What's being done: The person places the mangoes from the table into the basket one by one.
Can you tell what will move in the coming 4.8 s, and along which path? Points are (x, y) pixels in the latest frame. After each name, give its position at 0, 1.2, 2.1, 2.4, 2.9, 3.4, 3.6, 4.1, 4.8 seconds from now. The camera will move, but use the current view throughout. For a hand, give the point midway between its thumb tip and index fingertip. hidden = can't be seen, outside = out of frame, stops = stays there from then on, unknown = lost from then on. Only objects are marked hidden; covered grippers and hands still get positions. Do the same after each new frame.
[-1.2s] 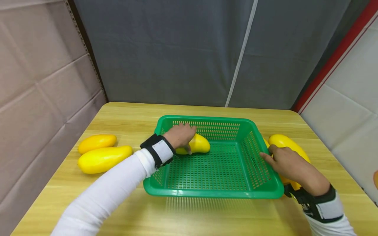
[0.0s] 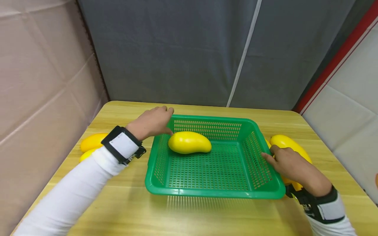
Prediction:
small orange mango: (96, 142) (96, 142) (100, 140) (100, 141) (101, 142) (104, 140) (103, 141) (103, 143) (106, 134)
long yellow mango: (91, 155) (91, 155) (91, 155) (91, 155) (91, 155) (109, 161) (109, 161) (108, 163) (109, 165)
left hand: (172, 124) (109, 128) (100, 140) (100, 136) (101, 135) (108, 131) (105, 133) (104, 140) (107, 131)

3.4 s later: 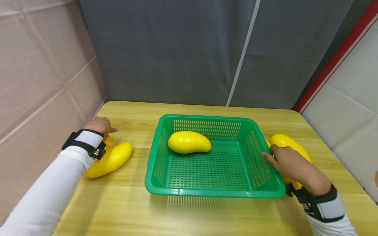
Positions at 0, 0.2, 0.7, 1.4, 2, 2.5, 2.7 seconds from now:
small orange mango: (103, 140) (103, 141) (103, 144) (106, 134) (138, 110) (169, 110) (183, 111)
left hand: (108, 131) (105, 133) (103, 141) (107, 131) (141, 108) (173, 109) (186, 112)

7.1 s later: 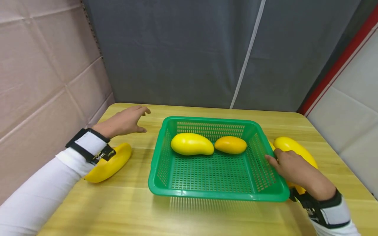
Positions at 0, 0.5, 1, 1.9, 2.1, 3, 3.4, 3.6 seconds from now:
long yellow mango: (109, 164) (109, 164) (108, 163) (110, 164) (110, 164) (131, 129) (153, 125) hidden
left hand: (146, 123) (121, 137) (113, 152) (113, 162) (113, 162) (128, 130) (151, 126) unknown

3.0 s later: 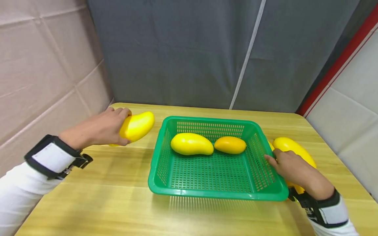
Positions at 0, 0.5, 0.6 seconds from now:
long yellow mango: (131, 128) (154, 124) hidden
left hand: (128, 130) (151, 125) unknown

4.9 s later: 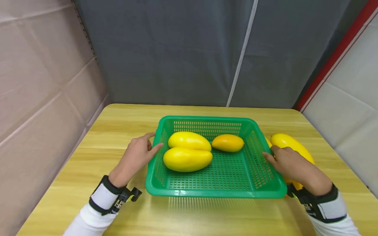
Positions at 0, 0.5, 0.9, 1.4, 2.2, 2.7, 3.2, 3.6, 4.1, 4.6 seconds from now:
small golden-orange mango: (293, 183) (293, 183) (293, 183) (291, 182) (287, 176) (295, 170) (284, 146) (254, 148) (236, 150) (234, 155)
right hand: (268, 157) (270, 156) (291, 165) (296, 184) (279, 178) (296, 175) (285, 149) (253, 151) (238, 152) (237, 157)

